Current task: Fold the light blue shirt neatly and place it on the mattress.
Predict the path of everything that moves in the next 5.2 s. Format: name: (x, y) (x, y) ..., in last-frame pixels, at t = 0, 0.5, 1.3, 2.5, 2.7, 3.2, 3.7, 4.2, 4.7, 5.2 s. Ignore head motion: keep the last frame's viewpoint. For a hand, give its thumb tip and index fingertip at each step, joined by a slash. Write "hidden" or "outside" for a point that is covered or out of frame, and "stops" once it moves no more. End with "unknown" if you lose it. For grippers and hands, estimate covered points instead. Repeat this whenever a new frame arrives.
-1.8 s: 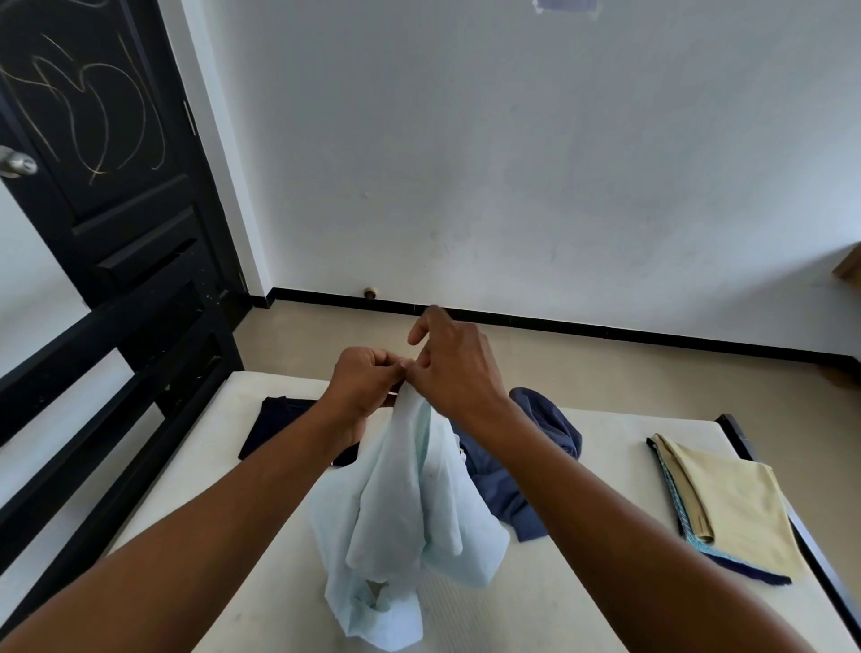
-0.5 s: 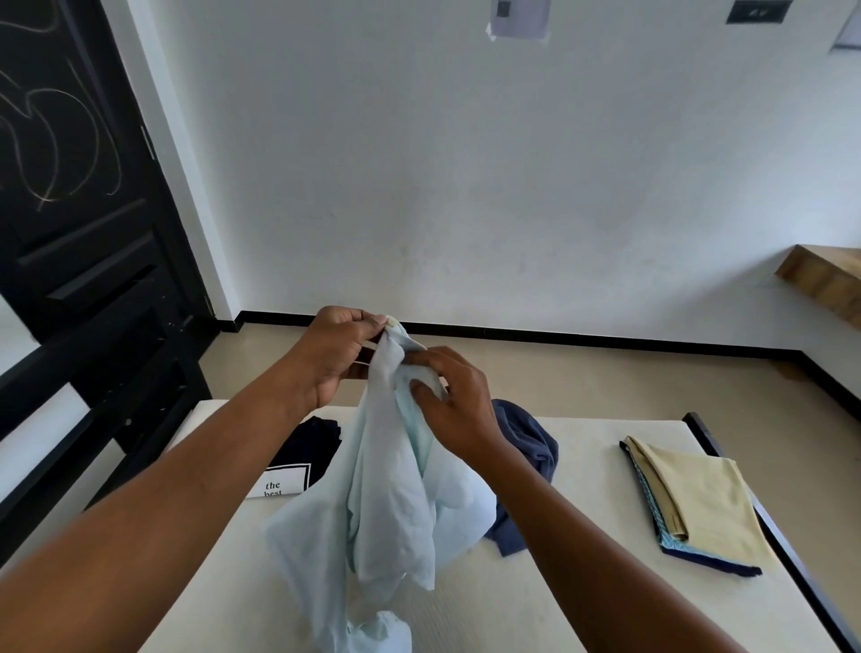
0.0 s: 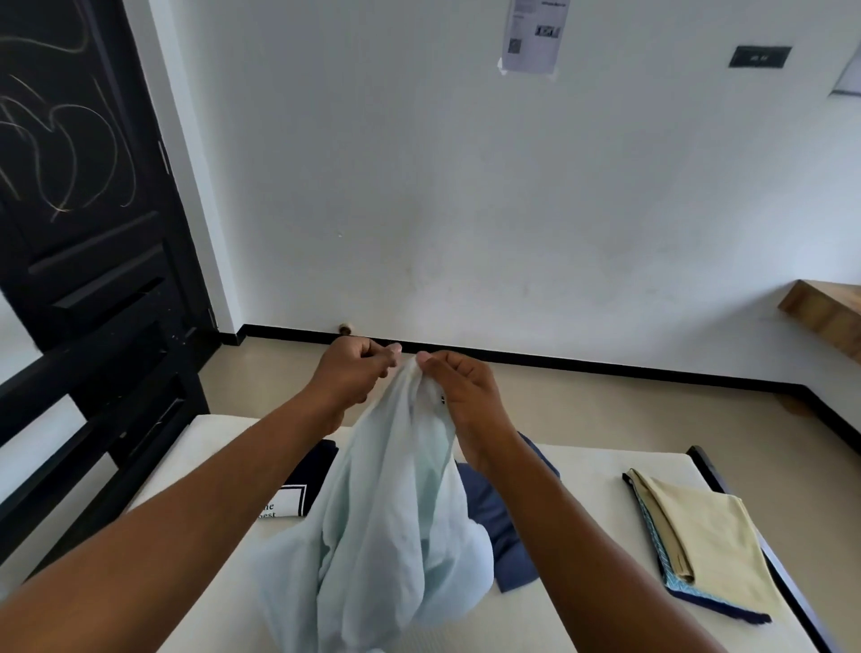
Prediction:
light blue button-up shirt: (383, 525) (393, 511) (343, 550) (388, 524) (377, 536) (377, 520) (391, 530) stops
left hand: (397, 345)/(390, 367) (415, 362)/(397, 365) (349, 405)/(348, 405) (344, 394)/(347, 406) (365, 399)/(362, 416) (378, 375)/(382, 384) (398, 381)/(388, 384) (394, 385)/(391, 390) (393, 401)/(382, 406) (399, 386)/(390, 383)
right hand: (421, 359)/(414, 381) (415, 349)/(409, 371) (421, 468)/(429, 459) (418, 415)/(430, 401) (419, 423)/(432, 413) (431, 379)/(440, 372) (429, 393)/(458, 383) (427, 398)/(454, 381) (419, 421)/(434, 404) (411, 390)/(436, 377)

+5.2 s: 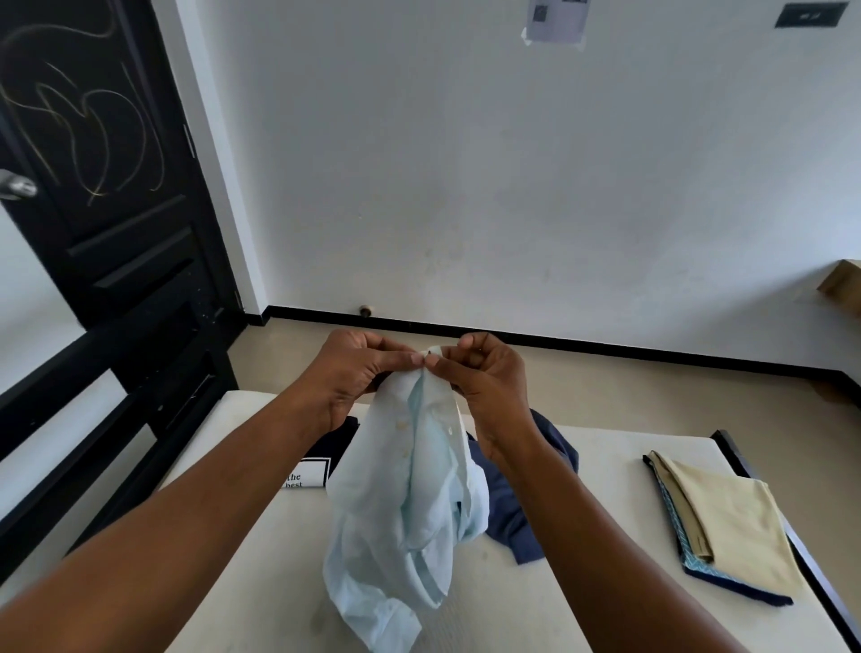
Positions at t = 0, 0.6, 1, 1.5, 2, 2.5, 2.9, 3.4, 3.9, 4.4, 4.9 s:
light blue button-up shirt: (406, 498) (384, 511) (388, 513) (400, 506) (382, 492) (387, 520) (398, 526) (397, 517) (400, 508) (390, 526) (396, 536)
left hand: (420, 362)/(412, 359) (405, 376)/(396, 377) (407, 387)/(401, 382) (419, 354)/(420, 363) (402, 327)/(402, 336) (406, 348)/(404, 361) (434, 378)/(412, 373) (420, 362)/(406, 384) (394, 373)/(389, 377) (379, 401)/(367, 407) (407, 425)/(395, 421)
right hand: (432, 366)/(457, 354) (411, 381)/(437, 365) (418, 382)/(435, 362) (430, 356)/(444, 335) (437, 380)/(448, 364) (418, 374)/(417, 381) (429, 363)/(425, 369) (428, 371)/(426, 379) (445, 401)/(431, 390) (437, 464)/(442, 447) (419, 420)/(436, 406)

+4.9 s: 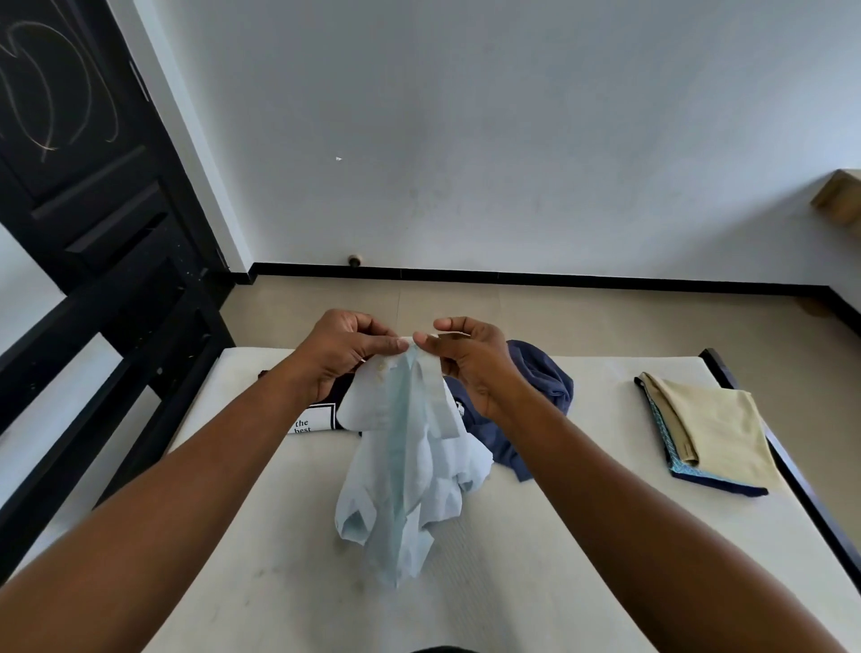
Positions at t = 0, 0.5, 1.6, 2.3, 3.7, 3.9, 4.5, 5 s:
light blue button-up shirt: (406, 451) (408, 457) (409, 458) (413, 442) (433, 317) (431, 319) (415, 368) (436, 348)
left hand: (408, 349)/(396, 347) (407, 345)/(400, 347) (403, 345)/(409, 355) (431, 337)/(429, 336) (413, 177)/(417, 182) (402, 180)/(407, 184) (380, 218)/(396, 229) (405, 267)/(383, 252)
right hand: (420, 343)/(435, 330) (418, 351)/(430, 333) (417, 346)/(428, 325) (450, 416)/(435, 376) (453, 356)/(478, 335) (448, 356)/(472, 324) (433, 288)/(453, 322) (474, 219)/(465, 250)

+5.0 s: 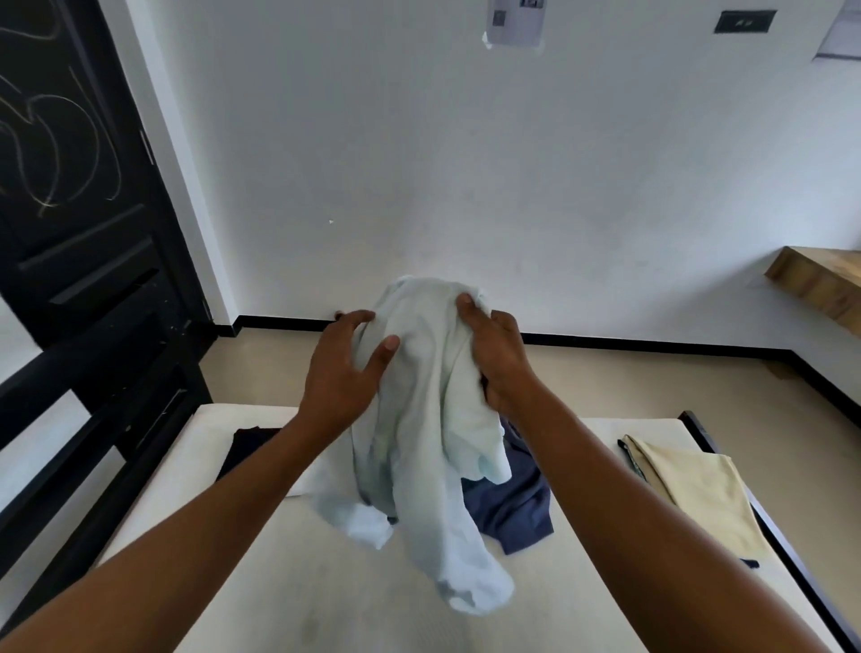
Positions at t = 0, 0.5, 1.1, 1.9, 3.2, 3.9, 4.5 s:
light blue button-up shirt: (420, 417) (453, 406) (433, 426) (391, 426) (445, 425) (414, 418) (415, 404)
left hand: (392, 338)/(372, 322) (416, 397)/(398, 374) (394, 320)/(376, 347) (423, 330)/(413, 332) (398, 266)/(400, 270) (379, 234)/(387, 240) (344, 268)/(348, 271)
right hand: (458, 295)/(450, 323) (503, 277)/(489, 291) (498, 335)/(503, 344) (424, 322)/(429, 339) (517, 310)/(519, 304) (480, 300)/(475, 293) (470, 266)/(479, 251)

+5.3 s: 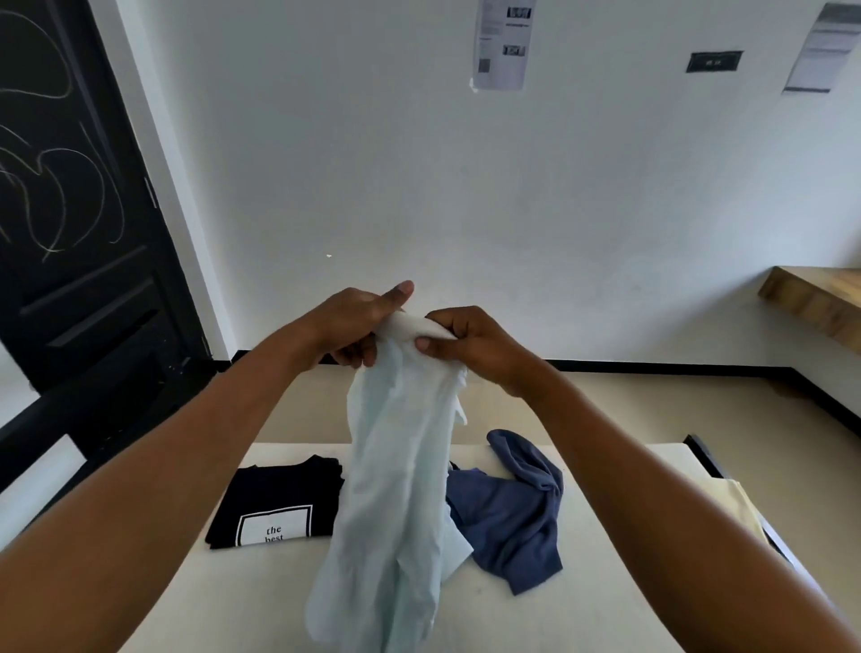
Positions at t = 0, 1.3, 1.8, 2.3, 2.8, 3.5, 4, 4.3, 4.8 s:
light blue button-up shirt: (397, 478) (435, 443) (471, 434) (462, 433) (414, 436) (441, 505) (504, 621) outside outside
left hand: (412, 283)/(408, 326) (396, 396)/(392, 381) (412, 342)/(422, 332) (441, 346)/(438, 341) (377, 396)/(349, 398) (334, 352)/(325, 377) (306, 455)/(303, 480) (307, 450)/(313, 468) (289, 591)/(272, 614)
right hand: (420, 345)/(426, 352) (460, 293)/(471, 310) (482, 314)/(496, 307) (482, 287)/(496, 306) (446, 295)/(453, 308) (587, 462)/(623, 472) (662, 561)/(674, 539) (664, 553)/(694, 560) (682, 541)/(703, 544)

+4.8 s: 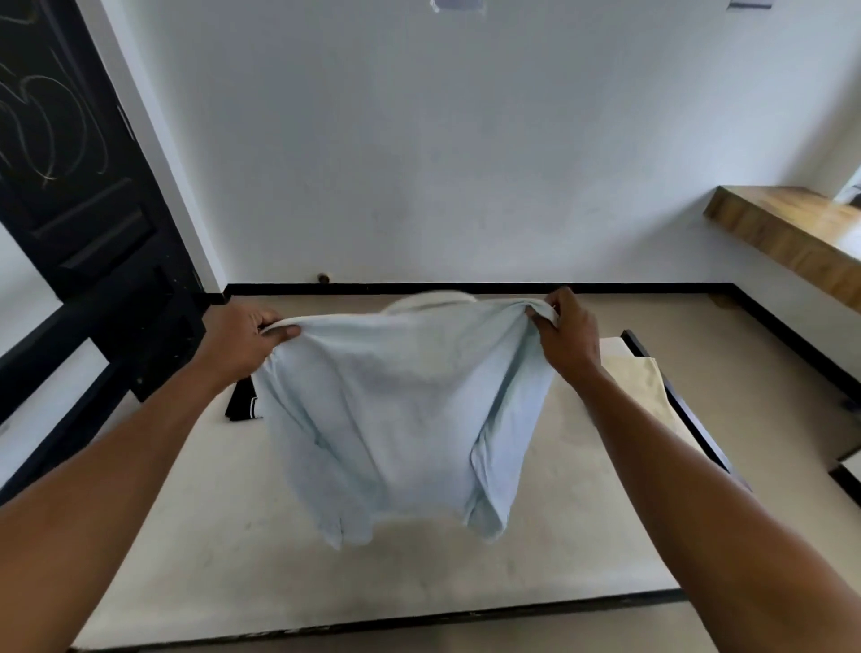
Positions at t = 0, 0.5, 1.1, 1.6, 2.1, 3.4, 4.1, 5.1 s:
light blue button-up shirt: (410, 411) (444, 528) (500, 451) (493, 426) (489, 437) (544, 427) (479, 453) (468, 454)
left hand: (299, 331)/(291, 342) (367, 452)/(361, 466) (419, 345)/(414, 348) (424, 362)/(420, 368) (479, 426)/(465, 411) (624, 437)/(614, 460) (470, 446)/(464, 445) (467, 433)/(461, 425)
right hand: (534, 309)/(547, 311) (528, 462)/(541, 473) (602, 359)/(614, 363) (560, 365)/(558, 365) (537, 442)/(539, 427) (663, 451)/(665, 463) (573, 514)/(582, 514) (539, 538)/(543, 534)

